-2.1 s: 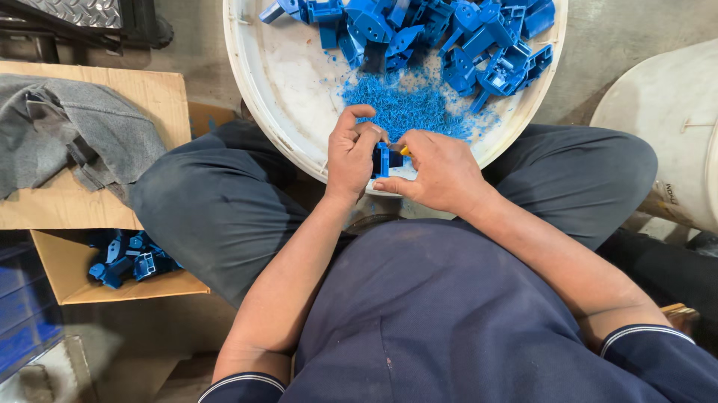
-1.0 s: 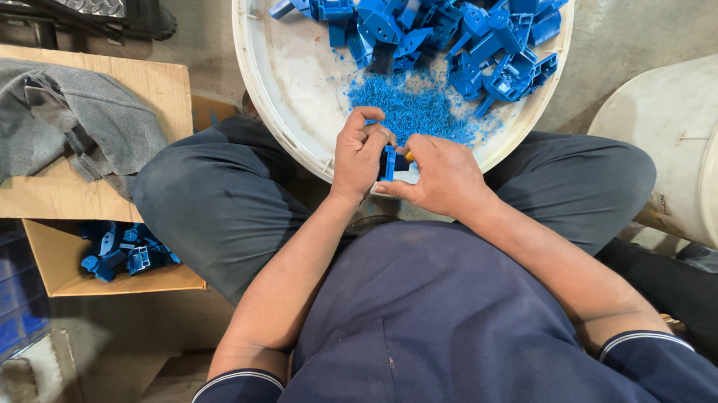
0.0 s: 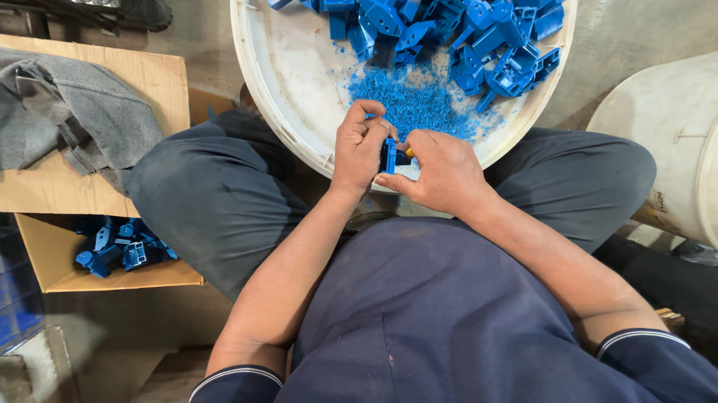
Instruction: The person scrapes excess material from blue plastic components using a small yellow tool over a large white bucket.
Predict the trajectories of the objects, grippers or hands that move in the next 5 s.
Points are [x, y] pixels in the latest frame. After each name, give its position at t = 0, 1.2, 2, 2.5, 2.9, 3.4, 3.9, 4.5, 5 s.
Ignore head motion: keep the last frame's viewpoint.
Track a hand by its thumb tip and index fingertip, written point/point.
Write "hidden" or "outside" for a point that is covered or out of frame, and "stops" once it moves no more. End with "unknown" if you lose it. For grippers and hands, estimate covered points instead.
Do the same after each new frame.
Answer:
small yellow scraping knife: [408, 151] [406, 165] [410, 162] [409, 161] [425, 145] [419, 140] [416, 145] [410, 142] [397, 143]
left hand: [384, 125]/[384, 113] [381, 121]/[381, 111] [381, 122]/[381, 112] [379, 119]/[379, 112] [375, 118]/[386, 119] [376, 119]/[381, 133] [383, 117]/[385, 137] [380, 115]/[386, 131] [379, 111]/[373, 134]
right hand: [378, 185]/[406, 151] [380, 179]/[416, 174] [379, 180]/[413, 167] [379, 179]/[407, 164] [401, 155]/[412, 144] [390, 174]/[416, 140] [385, 184]/[416, 149] [383, 175]/[413, 149] [388, 148]/[405, 158]

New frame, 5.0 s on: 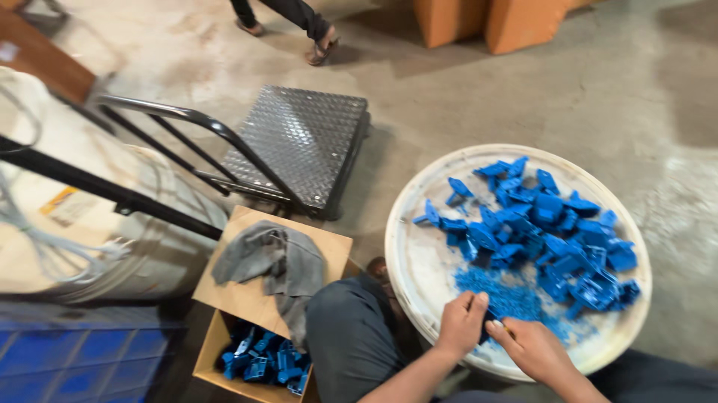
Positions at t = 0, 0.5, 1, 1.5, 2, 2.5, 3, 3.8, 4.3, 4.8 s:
blue plastic component: [488, 325] [488, 318] [495, 308] [496, 308] [497, 304] [488, 310] [492, 317] stops
small yellow scraping knife: [499, 326] [516, 313] [522, 317] [520, 321] [519, 327] [519, 316] [513, 318] [508, 326] stops
left hand: [483, 294]/[478, 313] [483, 298]/[481, 300] [487, 312]/[486, 304] [488, 315]/[487, 308] [491, 312]/[488, 305] [481, 290]/[489, 297] [489, 289]/[490, 305] stops
right hand: [491, 327]/[508, 342] [502, 316]/[505, 305] [494, 327]/[516, 318] [493, 325]/[524, 328] [495, 327]/[528, 337] [490, 337]/[513, 314] [486, 350]/[511, 319] [483, 344]/[510, 331] stops

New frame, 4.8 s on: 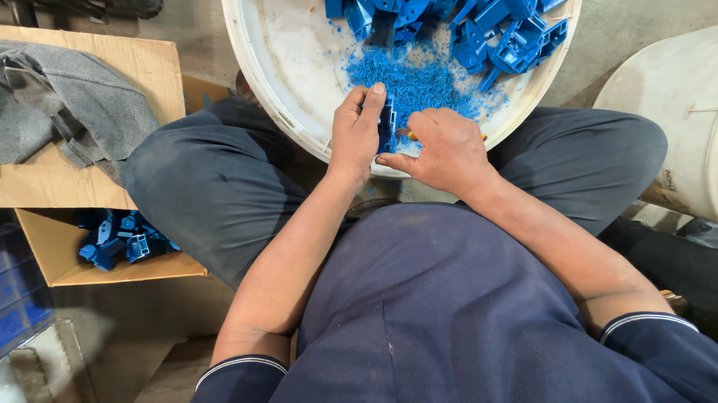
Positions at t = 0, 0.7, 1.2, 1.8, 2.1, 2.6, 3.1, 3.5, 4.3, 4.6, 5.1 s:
small yellow scraping knife: [412, 135] [411, 141] [413, 128] [412, 125] [410, 126] [412, 126] [409, 127] [413, 144] [411, 133] [407, 141] [409, 110]
left hand: [379, 86]/[383, 111] [378, 87]/[382, 112] [356, 82]/[366, 102] [377, 89]/[371, 101] [377, 87]/[372, 101] [378, 87]/[373, 103] [380, 87]/[373, 104] [387, 92]/[377, 103] [373, 98]/[365, 97] [370, 92]/[364, 95] [381, 96]/[383, 106]
right hand: [381, 163]/[410, 139] [379, 162]/[415, 147] [381, 151]/[408, 131] [382, 154]/[410, 128] [382, 153]/[412, 131] [383, 153]/[411, 131] [384, 152]/[409, 127] [384, 155]/[421, 155] [386, 140]/[412, 144] [387, 150]/[411, 153] [406, 109]/[420, 111]

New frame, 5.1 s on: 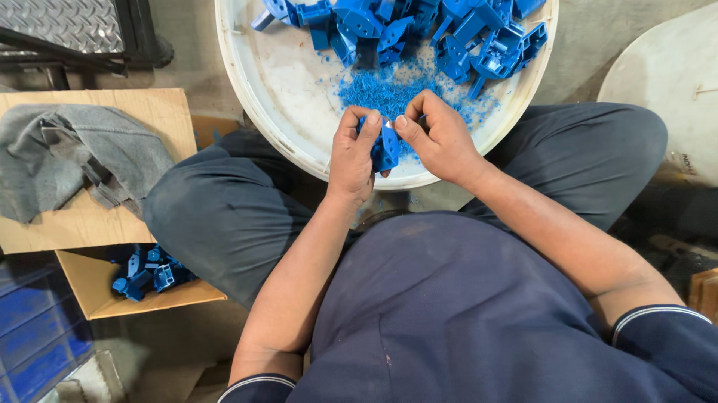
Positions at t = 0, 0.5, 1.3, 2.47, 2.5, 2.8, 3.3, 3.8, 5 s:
small yellow scraping knife: [401, 123] [400, 159] [406, 146] [417, 131] [416, 130] [411, 135] [403, 137] [404, 144] [420, 136]
left hand: [372, 113]/[375, 122] [361, 104]/[365, 116] [356, 105]/[368, 119] [371, 115]/[357, 120] [370, 115]/[358, 115] [374, 118]/[372, 118] [376, 121]/[368, 118] [375, 120]/[366, 121] [362, 120]/[379, 132]
right hand: [398, 122]/[412, 123] [396, 159]/[407, 155] [385, 167]/[409, 149] [400, 139]/[402, 139] [399, 139]/[402, 138] [390, 158]/[402, 137] [380, 189]/[403, 143] [381, 183]/[408, 150] [394, 157]/[408, 138]

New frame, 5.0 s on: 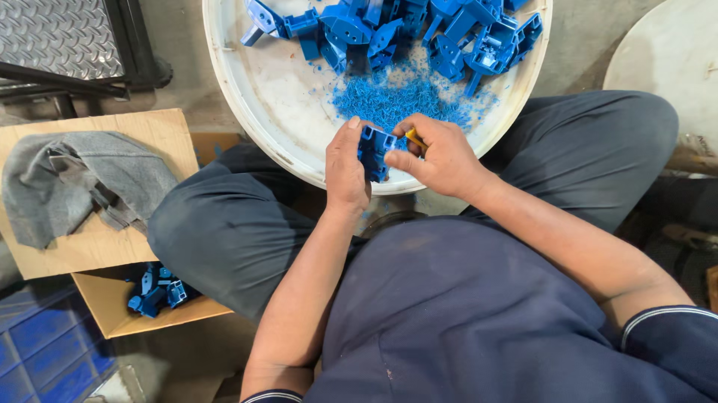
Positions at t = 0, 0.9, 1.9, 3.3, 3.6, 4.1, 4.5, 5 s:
blue plastic component: [378, 152] [379, 156] [384, 154] [384, 144] stops
small yellow scraping knife: [413, 137] [405, 141] [404, 148] [403, 153] [409, 143] [406, 145] [407, 149] [412, 139]
left hand: [353, 125]/[372, 136] [360, 123]/[369, 136] [368, 122]/[374, 142] [364, 123]/[372, 139] [363, 120]/[365, 137] [370, 143]/[367, 135] [373, 144]/[367, 135] [369, 127]/[375, 129]
right hand: [387, 160]/[401, 139] [379, 173]/[402, 145] [379, 173]/[409, 153] [381, 165]/[411, 160] [385, 165]/[404, 145] [381, 166]/[406, 151] [381, 163]/[415, 158] [386, 161]/[408, 138]

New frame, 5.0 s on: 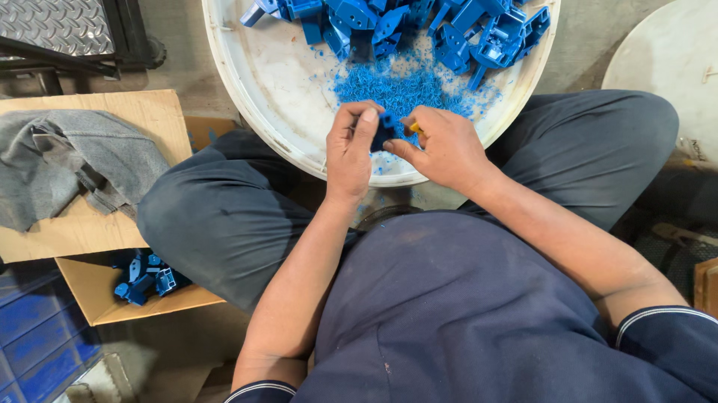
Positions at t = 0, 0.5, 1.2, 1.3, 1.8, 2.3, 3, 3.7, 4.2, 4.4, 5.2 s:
blue plastic component: [384, 130] [382, 144] [382, 141] [382, 140] [383, 139] [381, 138] [381, 135] [377, 132] [365, 128] [371, 129] [371, 126]
small yellow scraping knife: [414, 129] [405, 134] [402, 139] [399, 145] [403, 138] [401, 136] [400, 136] [400, 146] [404, 143] [404, 134] [406, 146]
left hand: [371, 114]/[376, 116] [371, 109]/[375, 128] [372, 107]/[377, 127] [370, 105]/[375, 126] [372, 105]/[378, 124] [370, 104]/[376, 125] [369, 102]/[375, 125] [358, 99]/[368, 120] [334, 102]/[343, 108] [334, 109]/[345, 112] [341, 110]/[351, 111]
right hand: [387, 150]/[409, 128] [381, 186]/[402, 135] [376, 179]/[406, 140] [376, 179]/[399, 148] [377, 177]/[404, 139] [376, 174]/[401, 138] [375, 174]/[401, 138] [375, 170]/[400, 149] [377, 162]/[405, 150] [378, 159]/[406, 146] [380, 152]/[411, 155]

